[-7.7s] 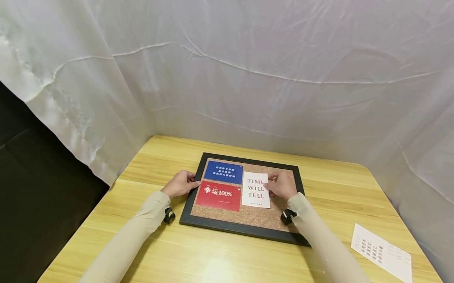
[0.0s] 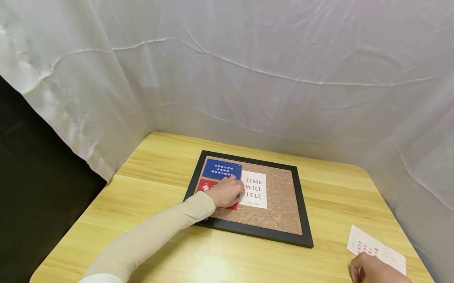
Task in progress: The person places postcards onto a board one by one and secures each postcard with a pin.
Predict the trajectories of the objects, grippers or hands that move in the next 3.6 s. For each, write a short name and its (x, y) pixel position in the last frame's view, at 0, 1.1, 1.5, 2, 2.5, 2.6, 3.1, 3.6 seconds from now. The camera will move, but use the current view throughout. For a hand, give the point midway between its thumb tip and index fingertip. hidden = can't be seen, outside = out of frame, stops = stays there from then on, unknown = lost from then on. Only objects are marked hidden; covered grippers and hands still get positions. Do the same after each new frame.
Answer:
small pin: hidden hidden (323, 221) (314, 207) (301, 193) (299, 190) (289, 180) hidden
right hand: outside (332, 239) (324, 223) (315, 208) (303, 195) (301, 192) (290, 181) unknown

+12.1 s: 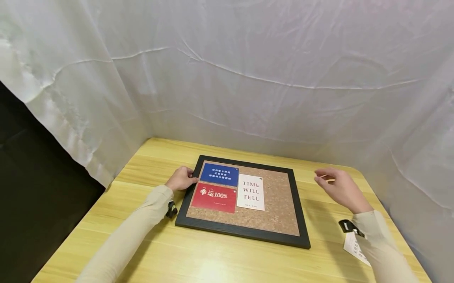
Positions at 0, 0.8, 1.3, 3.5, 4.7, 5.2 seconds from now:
white postcard with red Chinese text: (354, 248) (354, 248) (354, 248) (350, 235) hidden hidden
right hand: (316, 175) (364, 204) (378, 222) (368, 242) unknown

